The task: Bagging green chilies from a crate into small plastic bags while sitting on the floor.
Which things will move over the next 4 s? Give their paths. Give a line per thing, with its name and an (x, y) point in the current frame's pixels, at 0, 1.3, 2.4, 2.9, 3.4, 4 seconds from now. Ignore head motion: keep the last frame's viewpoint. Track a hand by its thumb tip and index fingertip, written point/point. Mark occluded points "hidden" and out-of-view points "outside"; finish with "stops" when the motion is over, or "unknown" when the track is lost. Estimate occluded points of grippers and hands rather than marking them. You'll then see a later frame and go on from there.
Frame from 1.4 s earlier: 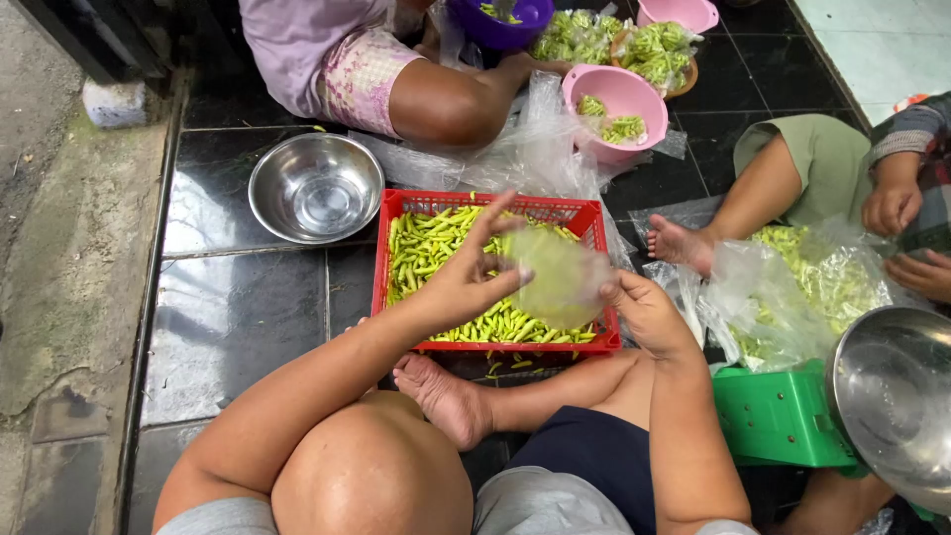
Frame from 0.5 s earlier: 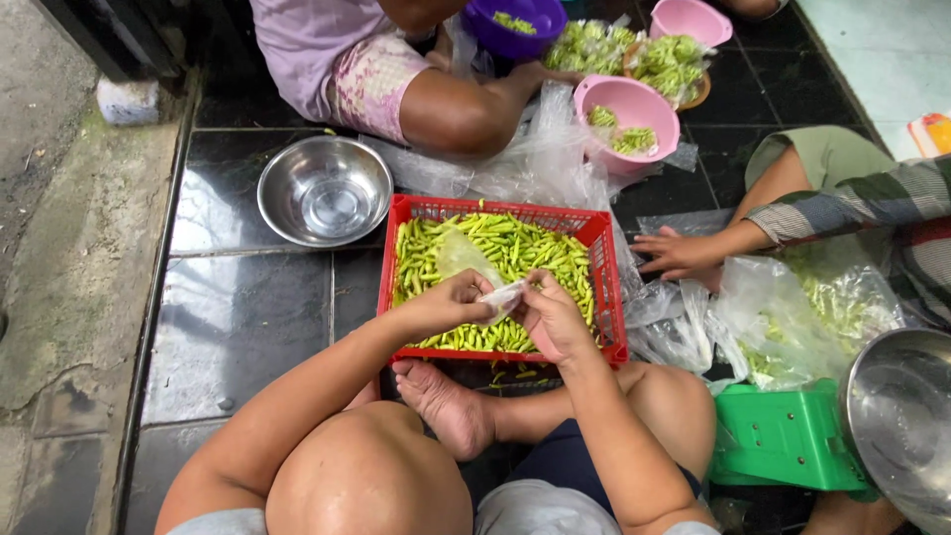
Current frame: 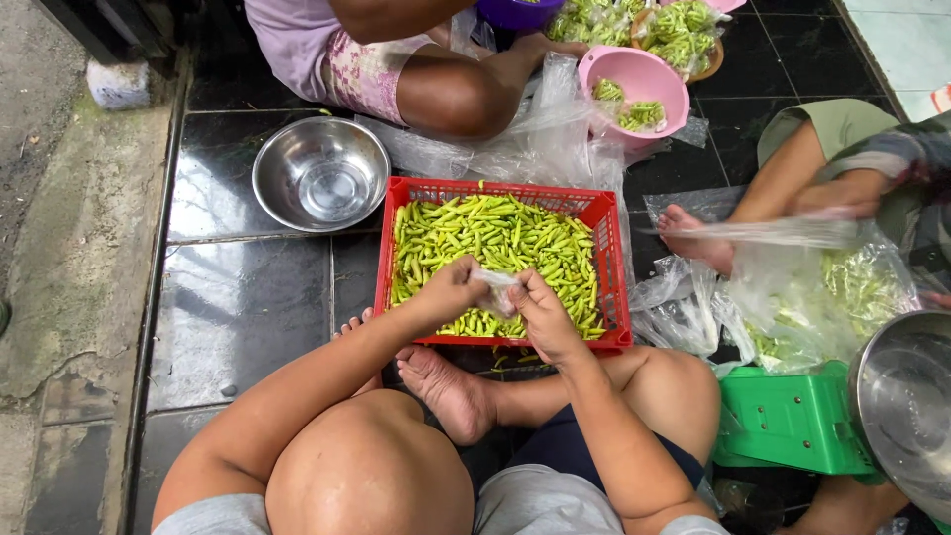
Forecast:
small clear plastic bag: (496, 290) (506, 277) (464, 271) (470, 292) (482, 291) (485, 289)
left hand: (487, 289)/(482, 284) (493, 307)/(499, 268) (450, 262)/(445, 254) (467, 271)/(457, 268) (476, 274)/(470, 270) (476, 271)/(473, 267)
right hand: (511, 285)/(508, 288) (500, 305)/(509, 292) (491, 302)/(491, 260) (514, 277)/(513, 258) (512, 280)/(494, 264) (494, 279)/(488, 257)

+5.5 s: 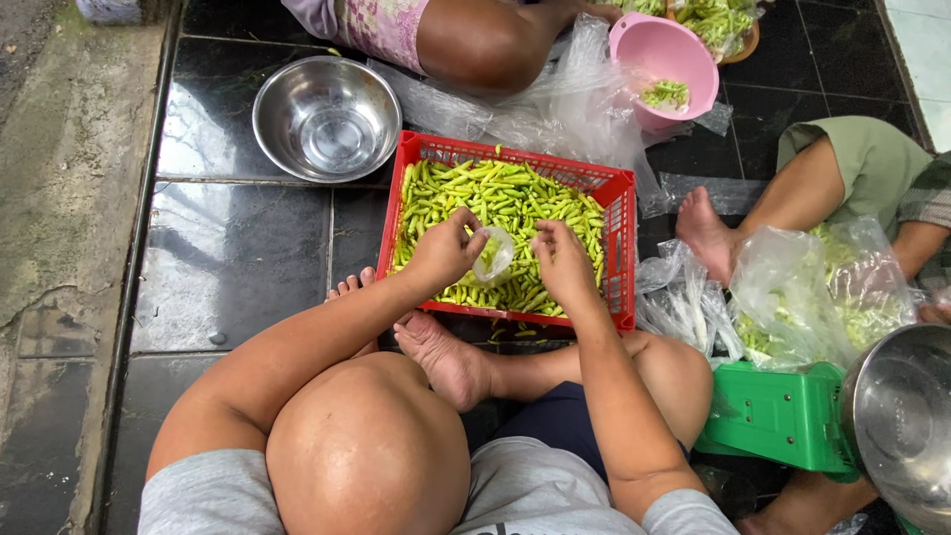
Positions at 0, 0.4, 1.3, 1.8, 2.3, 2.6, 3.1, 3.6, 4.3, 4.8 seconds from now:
left hand: (486, 237)/(479, 233) (485, 243)/(475, 228) (478, 230)/(475, 231) (474, 228)/(473, 230) (474, 231)/(472, 232) (470, 228)/(469, 231) (485, 248)/(467, 241) stops
right hand: (534, 241)/(538, 226) (524, 270)/(524, 249) (499, 257)/(499, 221) (505, 247)/(487, 227) (493, 251)/(488, 244) (512, 249)/(504, 236) (502, 252)/(510, 232) (527, 243)/(527, 227) (514, 248)/(510, 232) (515, 265)/(517, 237)

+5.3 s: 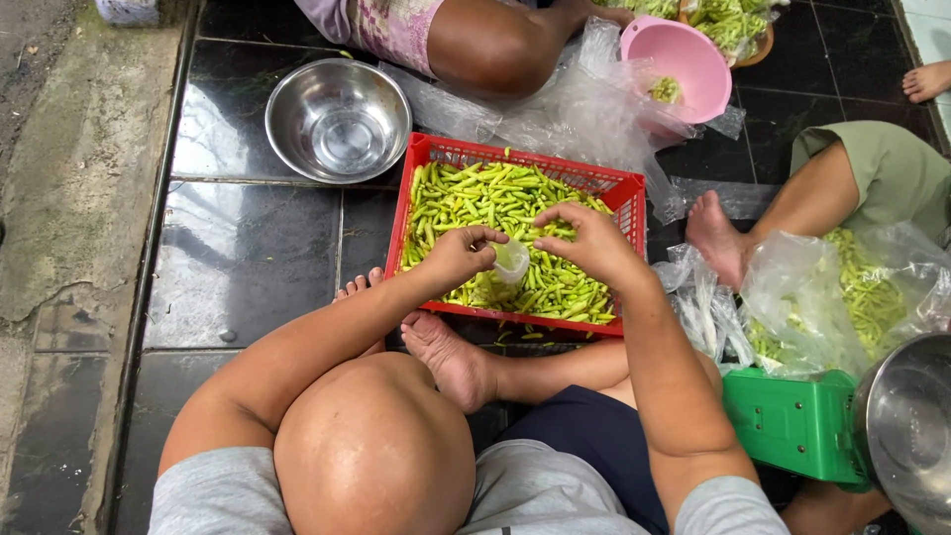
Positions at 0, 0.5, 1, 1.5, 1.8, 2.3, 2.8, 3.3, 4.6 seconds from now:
small clear plastic bag: (508, 266) (507, 270) (507, 267) (514, 257) (511, 245) (518, 237) (536, 253) (516, 276) (543, 249)
left hand: (490, 256)/(505, 241) (489, 260)/(501, 233) (489, 260)/(505, 238) (495, 249)/(512, 217) (488, 230)/(495, 195) (487, 212)/(497, 179) (507, 270)/(513, 205) (517, 269)/(513, 276) (548, 284)/(525, 227)
right hand: (536, 244)/(535, 221) (518, 267)/(500, 237) (526, 254)/(513, 242) (524, 246)/(532, 227) (528, 236)/(542, 219) (548, 220)/(556, 205) (551, 231)/(560, 216) (512, 308)/(512, 246) (596, 209)/(565, 217)

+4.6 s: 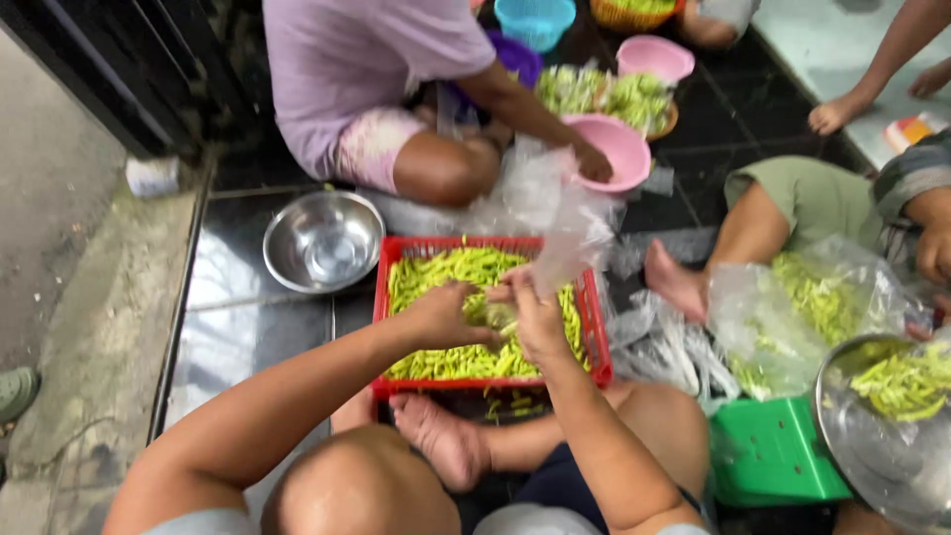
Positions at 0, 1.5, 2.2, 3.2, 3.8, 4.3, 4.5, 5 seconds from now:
small clear plastic bag: (492, 311) (526, 331) (523, 322) (517, 346) (516, 366) (605, 143) (587, 157) (587, 157)
left hand: (500, 339)/(478, 296) (503, 332)/(478, 275) (502, 329)/(495, 253) (507, 328)/(507, 323) (511, 334)/(512, 300) (506, 333)/(501, 288) (506, 334)/(501, 290) (506, 334)/(483, 282)
right hand: (525, 269)/(504, 281) (503, 320)/(500, 315) (511, 332)/(523, 306) (509, 341)/(515, 322) (516, 385)/(506, 354) (564, 218)/(570, 183) (521, 255)/(526, 240) (560, 257)/(552, 232)

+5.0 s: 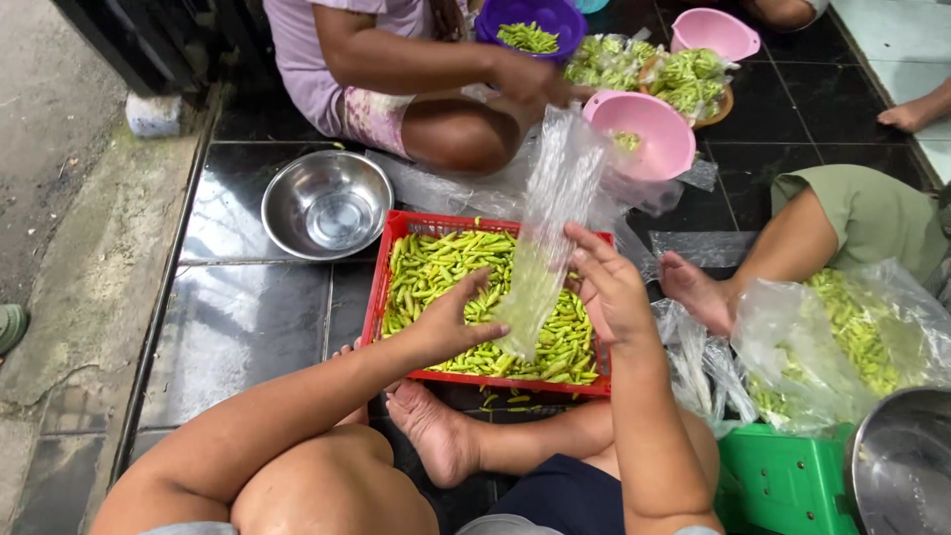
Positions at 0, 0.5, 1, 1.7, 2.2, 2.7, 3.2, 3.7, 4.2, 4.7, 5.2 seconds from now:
small clear plastic bag: (550, 230) (483, 264) (477, 319) (492, 302) (501, 317) (506, 317) (496, 331) (498, 330) (474, 354) (458, 324) (467, 321)
left hand: (507, 334)/(489, 272) (520, 334)/(508, 323) (508, 346)/(503, 333) (491, 325)/(489, 315) (489, 320)/(493, 308) (492, 334)/(490, 315) (467, 332)/(487, 313) (490, 332)/(488, 317) (470, 381)/(499, 327) (471, 351)/(473, 302) (475, 350)/(477, 300)
right hand: (578, 256)/(573, 226) (512, 330)/(513, 319) (521, 328)/(515, 326) (520, 334)/(519, 348) (502, 336)/(508, 339) (492, 341)/(503, 342) (489, 344)/(500, 353) (495, 350)/(492, 350) (476, 366)/(477, 359) (518, 304)/(532, 288) (488, 340)/(507, 294)

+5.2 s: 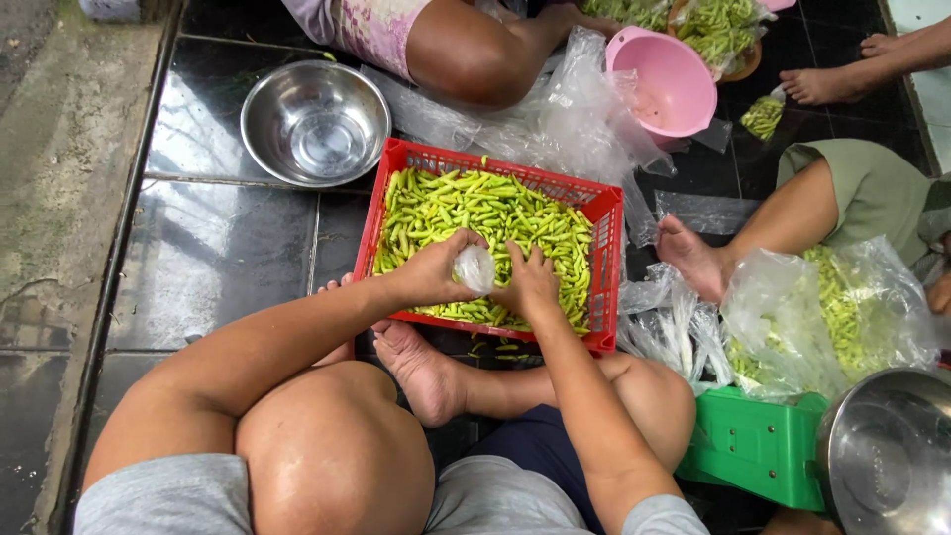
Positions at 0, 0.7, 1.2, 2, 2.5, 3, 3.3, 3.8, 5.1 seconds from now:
small clear plastic bag: (474, 269) (467, 261) (469, 265) (467, 252) (466, 250) (467, 255) stops
handful of green chilies: hidden (530, 242) (485, 255) hidden hidden hidden hidden hidden hidden
handful of green chilies: hidden hidden hidden hidden hidden (512, 250) (505, 240) (485, 245) hidden
left hand: (481, 300)/(486, 247) (479, 289)/(473, 232) (484, 287)/(472, 235) (483, 276)/(469, 218) (480, 276)/(469, 214) (480, 277)/(473, 219) (480, 281)/(474, 222) (487, 281)/(479, 219) (483, 278)/(474, 213)
right hand: (489, 289)/(511, 244) (520, 250)/(516, 228) (487, 266)/(485, 227) (517, 216)/(515, 200) (473, 287)/(492, 247) (507, 264)/(502, 244) (500, 257)/(490, 225) (468, 264)/(467, 228) (497, 285)/(501, 260)

